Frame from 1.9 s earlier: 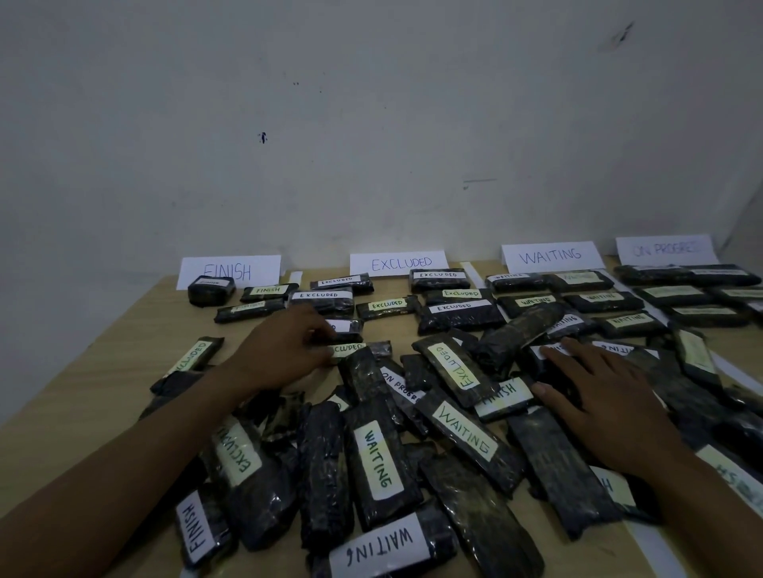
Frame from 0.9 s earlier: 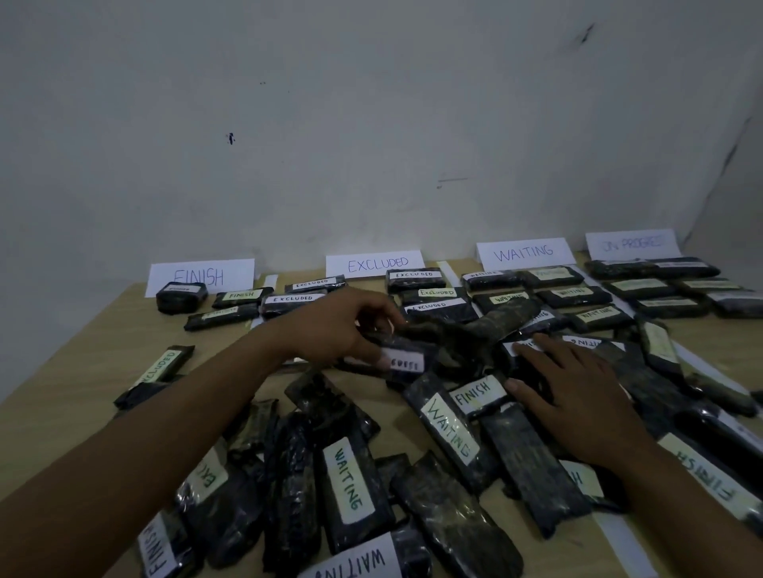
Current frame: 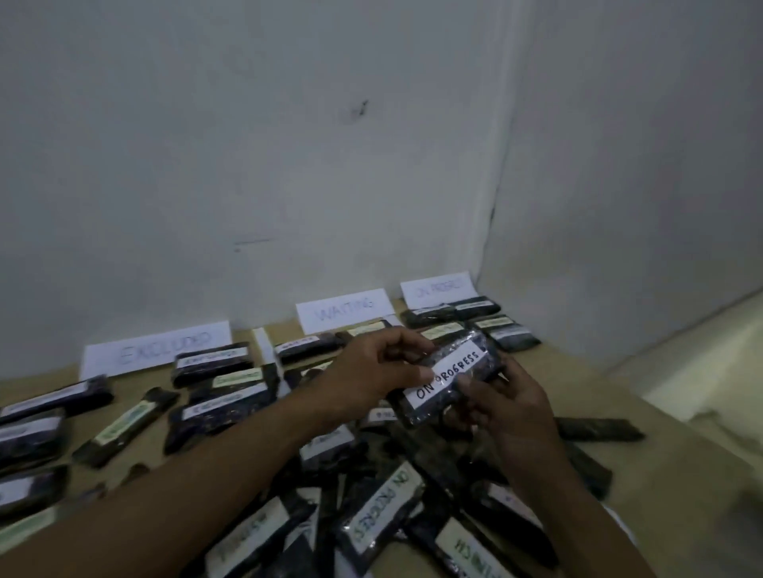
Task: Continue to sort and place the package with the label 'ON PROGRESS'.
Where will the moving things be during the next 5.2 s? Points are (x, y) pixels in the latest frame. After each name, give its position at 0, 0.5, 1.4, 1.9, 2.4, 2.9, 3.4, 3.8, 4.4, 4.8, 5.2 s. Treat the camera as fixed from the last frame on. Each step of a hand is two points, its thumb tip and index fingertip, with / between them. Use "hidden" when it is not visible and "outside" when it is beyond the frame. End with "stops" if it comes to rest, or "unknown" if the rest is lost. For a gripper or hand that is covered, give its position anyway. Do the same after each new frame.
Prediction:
black package with white ON PROGRESS label: (446, 377) (511, 357) (494, 365) stops
slim black package with green ON PROGRESS label: (596, 429) (596, 429) (592, 411) (558, 395) (540, 402) (513, 401) (506, 394) (512, 387) stops
small black package with green ON PROGRESS label: (584, 468) (584, 468) (584, 468) (584, 468) (584, 468) (584, 468) (584, 468) (584, 468) (570, 411) (571, 416) (567, 398)
left hand: (430, 376)/(432, 351) (451, 424)/(448, 393) stops
right hand: (459, 371)/(458, 356) (516, 355)/(529, 347) (603, 398)/(591, 398) (566, 398)/(569, 371) (546, 401)/(528, 391) (522, 389)/(517, 384) (525, 387)/(499, 365) (531, 386)/(522, 363) (576, 426)/(579, 400) (576, 437)/(564, 382) (583, 405)/(588, 395)

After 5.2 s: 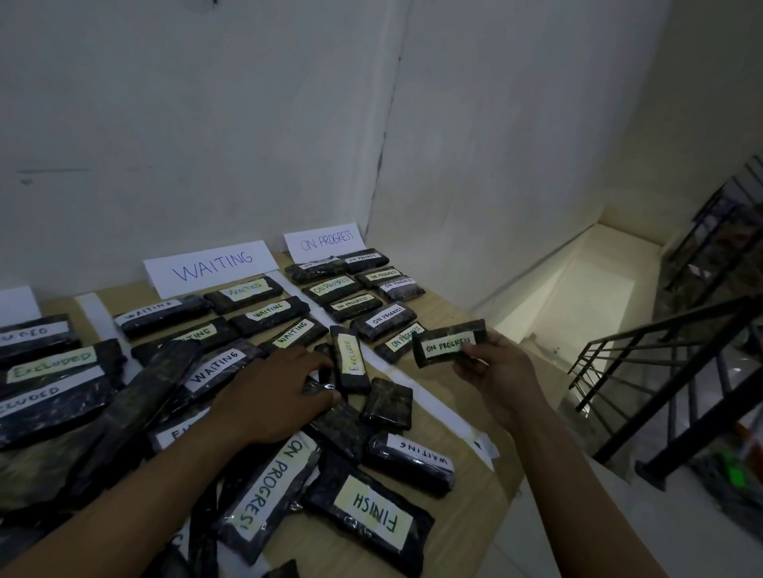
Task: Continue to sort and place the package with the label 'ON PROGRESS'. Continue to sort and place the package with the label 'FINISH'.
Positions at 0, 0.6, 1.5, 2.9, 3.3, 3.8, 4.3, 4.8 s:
slim black package with green ON PROGRESS label: (401, 341) (401, 341) (401, 341) (401, 341) (416, 350) (425, 341) (435, 304) (432, 301)
small black package with green ON PROGRESS label: (449, 343) (427, 361) (444, 364) (444, 364) (444, 364) (436, 359) (429, 354) (424, 351)
thick black package with white WAITING label: (410, 461) (410, 461) (428, 476) (326, 356) stops
left hand: (343, 384)/(339, 353) (343, 386)/(339, 354) (344, 388)/(337, 357) (365, 426)/(364, 398) (362, 424)/(373, 374) (361, 427)/(373, 390) stops
right hand: (461, 347)/(465, 338) (443, 349)/(447, 349) (433, 451)/(419, 429) (338, 336)/(345, 333) (434, 362)/(414, 339) (425, 346)/(424, 330) (434, 314)/(432, 314) (427, 343)/(423, 342)

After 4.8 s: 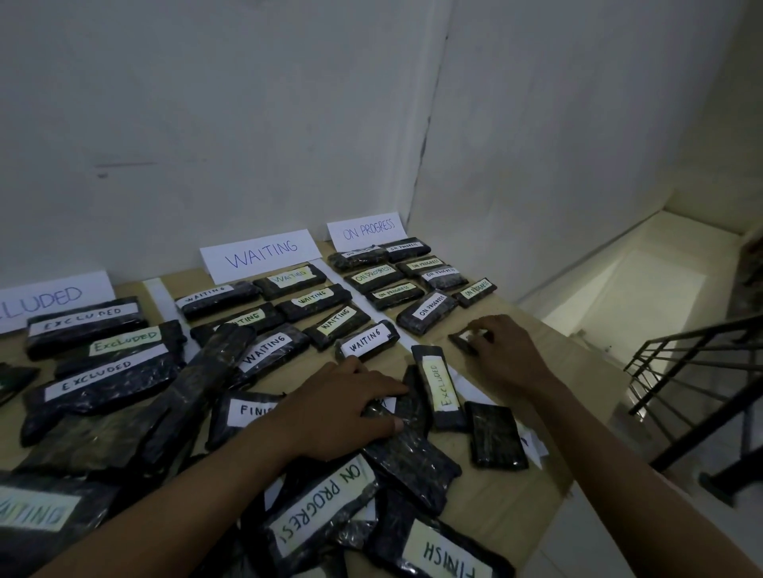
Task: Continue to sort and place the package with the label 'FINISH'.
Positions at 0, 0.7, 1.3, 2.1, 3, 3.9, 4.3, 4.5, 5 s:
small black package with green ON PROGRESS label: (469, 342) (478, 348) (488, 353) hidden (470, 335) (457, 342) stops
shiny black package with pale ON PROGRESS label: (414, 399) (419, 399) (431, 369) (495, 347) (487, 310) (494, 314) stops
square black package with white FINISH label: (495, 435) (495, 435) (495, 435) (495, 435) (495, 435) (485, 457) (470, 429) (453, 428) (453, 421)
slim black package with green EXCLUDED label: (439, 386) (466, 378) (480, 425) (426, 415) stops
left hand: (406, 411)/(416, 375) (415, 412)/(407, 393) (423, 356)/(426, 366) (454, 366)/(459, 362) (471, 359)/(477, 345) (424, 430)/(428, 410) (377, 478)/(389, 418) (370, 478)/(384, 420) (364, 453)/(374, 420)
right hand: (471, 335)/(467, 334) (463, 368)/(478, 328) (486, 405)/(496, 364) (499, 361)/(536, 303) (499, 312)/(494, 299) (492, 492)/(465, 413) (503, 410)/(483, 435) (489, 411)/(460, 432) (484, 415)/(473, 401)

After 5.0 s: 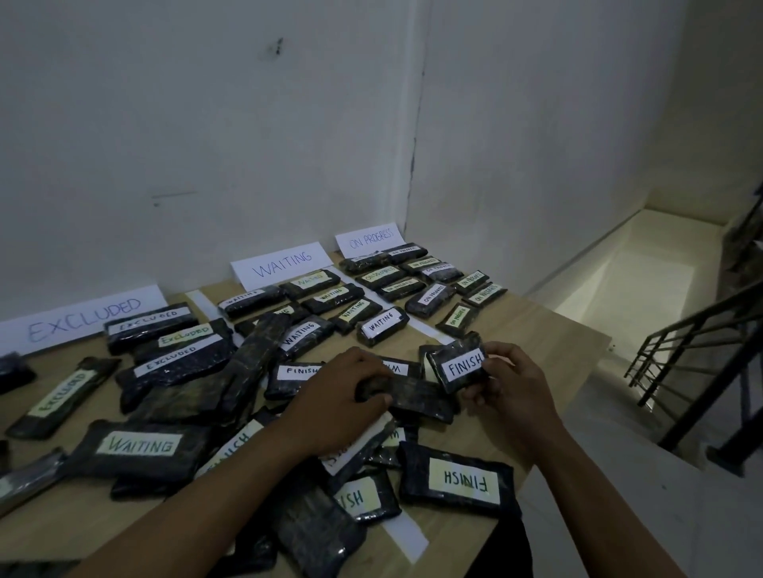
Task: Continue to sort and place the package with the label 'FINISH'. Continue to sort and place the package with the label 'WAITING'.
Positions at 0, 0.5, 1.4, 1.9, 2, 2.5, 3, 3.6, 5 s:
square black package with white FINISH label: (459, 362) (283, 299) outside outside outside outside stops
wide black package with white ON PROGRESS label: hidden hidden hidden hidden hidden hidden hidden outside (496, 332)
left hand: (392, 391)/(397, 369) (258, 286)/(254, 286) outside outside outside outside unknown
right hand: (484, 360)/(474, 350) (275, 342)/(274, 309) outside outside outside outside outside outside (504, 326)/(513, 310)

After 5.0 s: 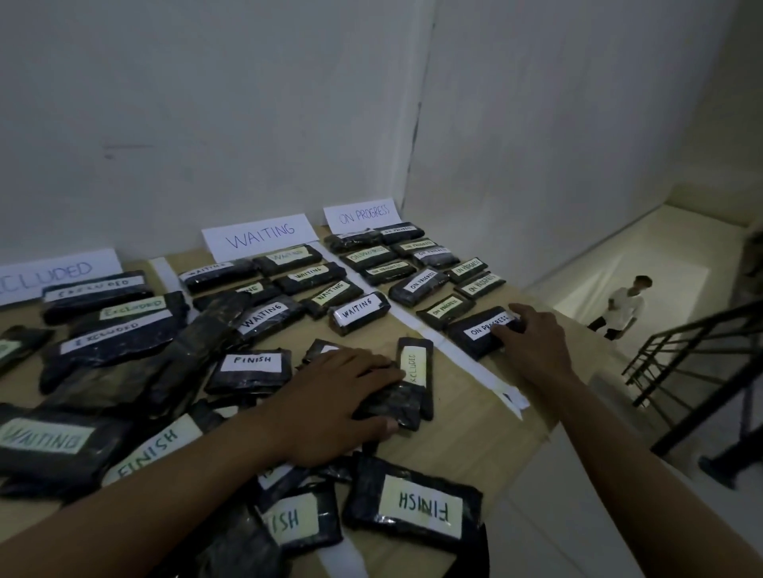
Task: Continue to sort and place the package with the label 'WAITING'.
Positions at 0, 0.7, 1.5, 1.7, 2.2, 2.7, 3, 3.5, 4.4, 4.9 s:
wide black package with green FINISH label: (415, 504) (415, 504) (95, 418) outside hidden hidden outside outside outside outside
left hand: (398, 417)/(407, 361) (392, 415)/(399, 362) (10, 534)/(54, 442) outside unknown
right hand: (497, 323)/(509, 305) (444, 414)/(449, 396) (93, 457)/(112, 403) outside outside unknown

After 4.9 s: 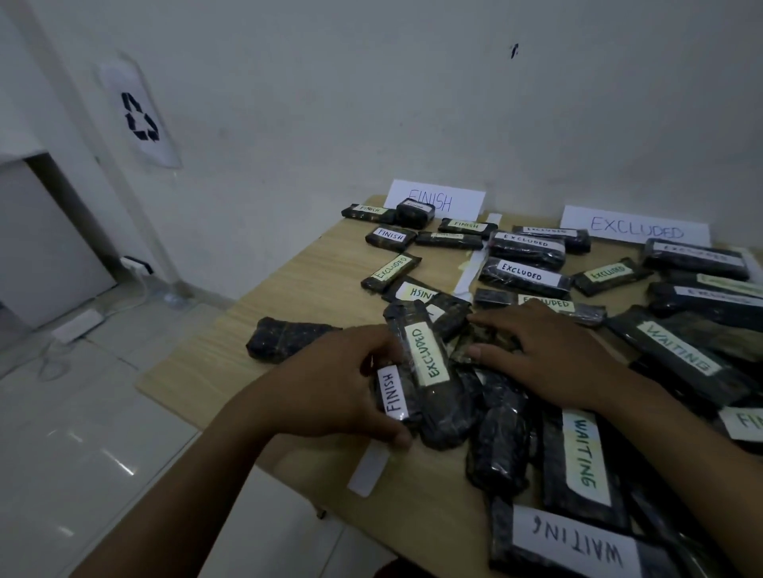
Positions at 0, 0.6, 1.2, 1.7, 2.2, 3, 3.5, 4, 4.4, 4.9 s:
small black package with white FINISH label: (395, 394) (377, 220) (355, 226) (355, 224) (355, 224) (355, 224) (355, 224) (355, 224) hidden hidden
glossy black package with white WAITING label: (292, 340) (292, 340) (292, 340) (292, 340) (241, 390) (400, 244) (475, 252) (666, 220) outside outside
left hand: (411, 442)/(405, 364) (364, 232)/(375, 210) (340, 221)/(348, 214) (348, 202)/(357, 202) (311, 367)/(317, 329) (402, 203)/(425, 224) (456, 243)/(444, 231) (614, 235)/(605, 214) outside outside
right hand: (472, 344)/(461, 308) (469, 342)/(460, 304) (471, 338)/(459, 303) (468, 343)/(458, 307) (472, 345)/(460, 312) (469, 339)/(460, 306) (496, 292)/(513, 251) (676, 220)/(713, 195) outside outside

